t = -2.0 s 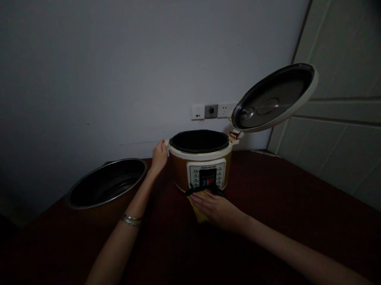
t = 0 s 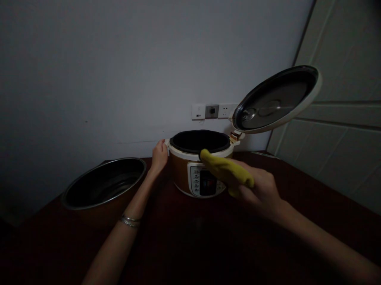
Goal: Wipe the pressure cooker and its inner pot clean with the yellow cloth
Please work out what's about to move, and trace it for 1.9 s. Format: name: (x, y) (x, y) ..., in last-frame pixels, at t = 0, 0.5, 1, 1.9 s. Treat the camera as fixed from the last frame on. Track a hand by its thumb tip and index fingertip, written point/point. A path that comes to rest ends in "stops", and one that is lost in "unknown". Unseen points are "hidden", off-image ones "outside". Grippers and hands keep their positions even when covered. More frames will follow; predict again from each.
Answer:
yellow cloth with dark backing: (226, 170) (202, 172) (203, 208) (227, 179)
right hand: (231, 181)/(219, 167) (200, 182)/(186, 171) (207, 221)/(192, 209) (227, 192)/(227, 175)

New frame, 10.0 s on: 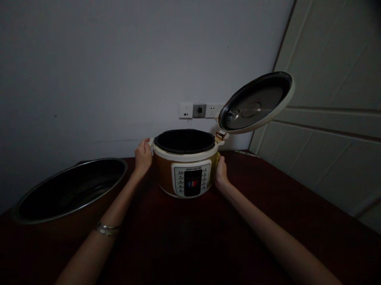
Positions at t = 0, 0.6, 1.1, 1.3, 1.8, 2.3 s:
yellow cloth with dark backing: hidden (218, 182) (214, 197) (215, 197) (220, 208) (210, 233)
left hand: (146, 143)/(151, 140) (146, 143)/(150, 138) (146, 142)/(149, 138) (146, 142)/(147, 137) (147, 141)/(140, 131) (197, 224)/(206, 210)

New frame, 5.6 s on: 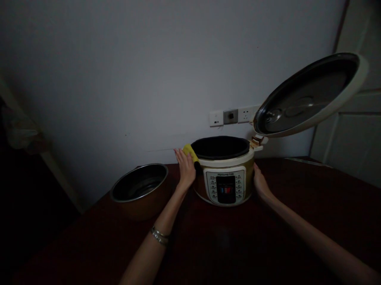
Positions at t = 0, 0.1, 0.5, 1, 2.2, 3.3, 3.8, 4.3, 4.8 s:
yellow cloth with dark backing: (190, 155) (190, 154) (189, 156) (198, 165) hidden (244, 210) (261, 234) (273, 246) (260, 226)
left hand: (191, 155)/(183, 146) (189, 155)/(182, 147) (188, 156)/(187, 155) (199, 167)/(194, 158) unknown

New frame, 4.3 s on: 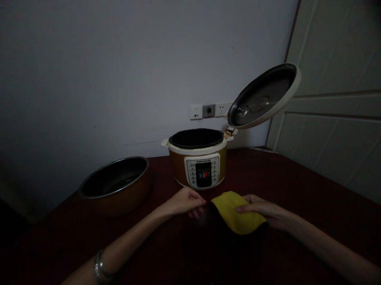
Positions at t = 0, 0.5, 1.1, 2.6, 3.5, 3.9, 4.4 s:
yellow cloth with dark backing: (238, 214) (230, 201) (222, 190) (218, 195) (226, 179) (190, 207) (178, 191)
left hand: (207, 201)/(207, 208) (181, 149)/(183, 149) (185, 151)/(188, 148) stops

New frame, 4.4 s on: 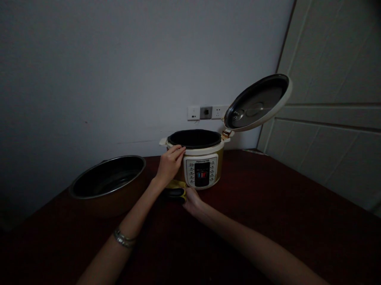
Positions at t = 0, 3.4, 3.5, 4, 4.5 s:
yellow cloth with dark backing: (176, 191) (199, 161) (208, 160) (202, 160) (201, 159)
left hand: (184, 153)/(187, 148) (183, 153)/(184, 155) (180, 143)/(181, 145) (181, 147)/(182, 139) (180, 146)/(184, 144)
right hand: (177, 189)/(176, 183) (203, 166)/(193, 162) (211, 166)/(201, 159) (200, 165)/(190, 160) (200, 167)/(190, 160)

